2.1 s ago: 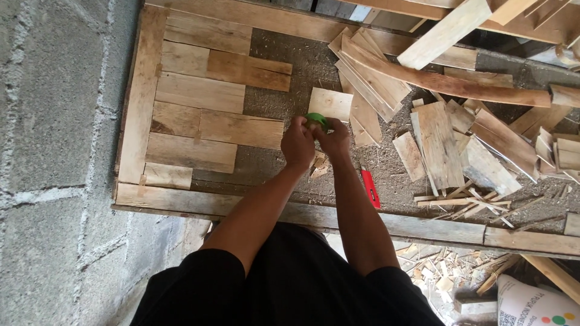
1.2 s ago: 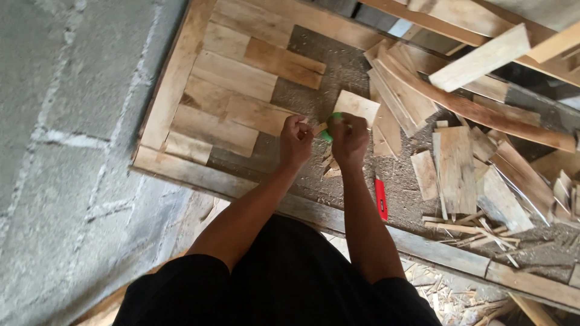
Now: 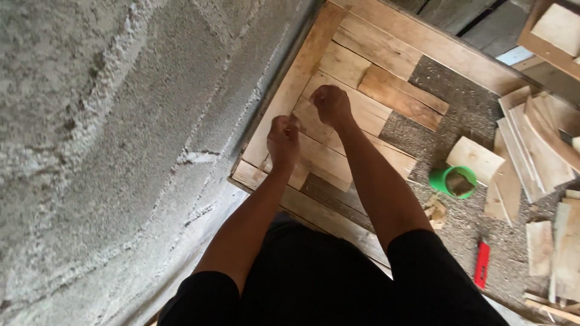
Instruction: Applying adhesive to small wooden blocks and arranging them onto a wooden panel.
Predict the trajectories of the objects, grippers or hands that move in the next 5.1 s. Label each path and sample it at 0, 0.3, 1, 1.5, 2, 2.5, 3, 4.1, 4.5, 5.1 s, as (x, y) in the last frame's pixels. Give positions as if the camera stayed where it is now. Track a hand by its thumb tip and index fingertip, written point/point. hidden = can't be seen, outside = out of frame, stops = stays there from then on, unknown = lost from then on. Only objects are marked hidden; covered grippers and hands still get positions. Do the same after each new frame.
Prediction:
small brown strip: (304, 109) (301, 95) (302, 91) (300, 92) (302, 97) (306, 93) hidden (300, 107) stops
small brown strip: hidden hidden hidden hidden hidden hidden hidden (457, 265) (464, 272) (487, 252)
left hand: (295, 124)/(290, 117) (289, 110)/(285, 103) (249, 126)/(246, 116) (244, 140)/(241, 128) (291, 101)/(288, 86) (290, 101)/(285, 87) (317, 160)/(314, 148) (410, 239)/(407, 228) (453, 261)/(446, 260) (487, 245)/(490, 240)
right hand: (317, 96)/(314, 99) (306, 82)/(309, 81) (315, 84)/(311, 80) (303, 72)/(308, 68) (309, 77)/(313, 72) (303, 93)/(313, 76) (356, 199)/(359, 191) (452, 267)/(454, 269) (475, 286)/(475, 286) (498, 262)/(497, 255)

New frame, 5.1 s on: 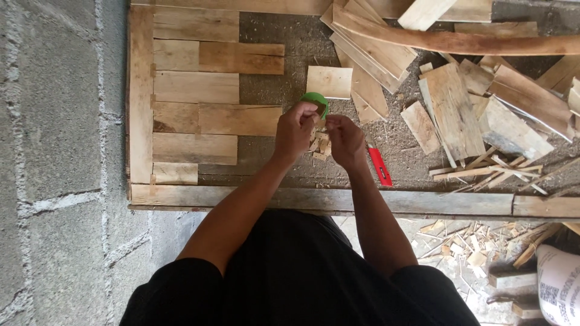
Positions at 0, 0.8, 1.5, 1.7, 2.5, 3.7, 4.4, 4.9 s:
small brown strip: (320, 121) (320, 109) (328, 107) (326, 107) (317, 107) (206, 133) (103, 151) (88, 145)
left hand: (315, 115)/(315, 109) (322, 107)/(299, 106) (314, 99)/(303, 99) (320, 107)/(316, 102) (313, 109)/(307, 102) (215, 133)/(200, 127) (122, 154)/(108, 155) (117, 160)/(106, 154)
right hand: (331, 124)/(329, 119) (327, 111)/(337, 104) (339, 106)/(348, 97) (336, 107)/(342, 96) (318, 108)/(331, 100) (217, 123)/(219, 121) (122, 140)/(130, 140) (108, 128)/(112, 129)

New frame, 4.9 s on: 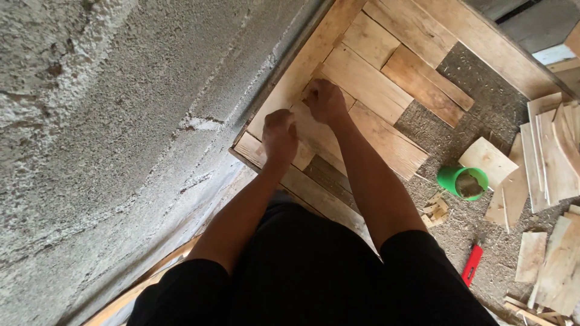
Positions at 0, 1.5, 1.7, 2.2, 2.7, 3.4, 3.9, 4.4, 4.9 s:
small brown strip: (298, 107) (299, 99) (298, 98) (305, 95) (312, 105) (320, 119) stops
small brown strip: hidden hidden hidden hidden hidden hidden (440, 263) (450, 276) (461, 272)
left hand: (291, 123)/(289, 113) (300, 130)/(295, 107) (299, 128)/(296, 108) (286, 110)/(288, 100) (328, 152)/(323, 143) (394, 222)/(394, 214) (403, 234)/(401, 226) (432, 256)/(432, 250) (456, 270)/(456, 265)
right hand: (309, 93)/(309, 95) (305, 86)/(312, 81) (307, 82)/(314, 80) (299, 106)/(315, 86) (363, 211)/(366, 206) (429, 258)/(431, 254) (437, 265)/(437, 258) (457, 278)/(454, 274) (465, 280)/(466, 274)

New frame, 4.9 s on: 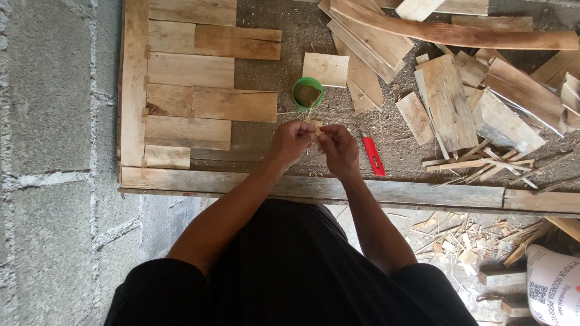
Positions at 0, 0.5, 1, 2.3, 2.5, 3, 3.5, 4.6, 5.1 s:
small brown strip: (317, 132) (315, 108) (316, 91) (329, 92) (328, 91) (322, 90) (313, 85) (257, 103) (187, 122)
left hand: (313, 134)/(313, 131) (310, 103)/(309, 100) (307, 97)/(306, 81) (319, 87)/(313, 84) (319, 90)/(318, 86) (315, 92)/(308, 83) (313, 86)/(303, 75) (252, 109)/(234, 98) (183, 137)/(167, 135)
right hand: (321, 136)/(322, 131) (322, 109)/(321, 108) (322, 95)/(331, 91) (332, 90)/(344, 80) (336, 88)/(343, 77) (339, 78)/(343, 68) (318, 85)/(325, 80) (262, 93)/(264, 91) (190, 114)/(194, 111)

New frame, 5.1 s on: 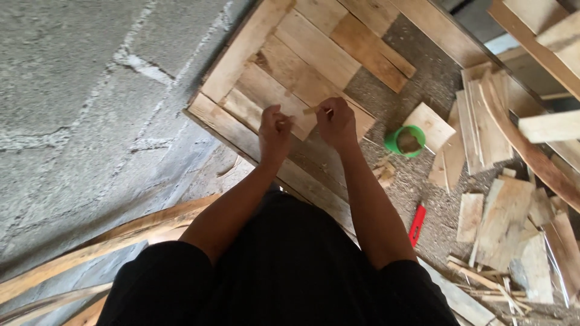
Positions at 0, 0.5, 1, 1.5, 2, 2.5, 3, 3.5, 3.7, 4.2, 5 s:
small brown strip: (309, 111) (234, 89) (226, 89) (225, 82) hidden hidden hidden hidden hidden hidden (267, 109)
left hand: (293, 119)/(282, 106) (257, 122)/(243, 104) (246, 119)/(231, 101) (245, 113)/(228, 88) (247, 113)/(228, 88) (242, 114)/(228, 93) (238, 112)/(227, 94) (240, 109)/(226, 93) (238, 108)/(226, 96) (306, 156)/(304, 144) (351, 192)/(351, 183)
right hand: (319, 108)/(322, 107) (240, 82)/(242, 82) (230, 82)/(234, 79) (227, 78)/(231, 76) (217, 79)/(235, 73) (229, 74)/(239, 70) (230, 69)/(241, 66) (245, 82)/(245, 75) (266, 102)/(264, 91) (382, 207)/(383, 205) (401, 212)/(411, 211)

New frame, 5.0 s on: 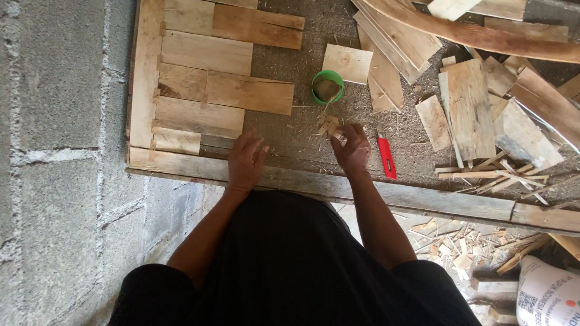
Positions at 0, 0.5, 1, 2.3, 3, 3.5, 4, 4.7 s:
small brown strip: hidden (342, 129) (338, 123) (327, 91) (335, 98) (334, 96) (333, 95) (327, 90)
left hand: (265, 147)/(261, 139) (272, 151)/(268, 142) (325, 121)/(321, 116) (319, 90)/(317, 75) (328, 89)/(313, 84) (326, 93)/(326, 90) (323, 96)/(323, 93) (324, 93)/(316, 77)
right hand: (330, 137)/(338, 131) (343, 124)/(343, 127) (350, 113)/(345, 118) (335, 95)/(345, 91) (350, 104)/(360, 104) (344, 94)/(354, 86) (340, 86)/(350, 77) (329, 89)/(336, 84)

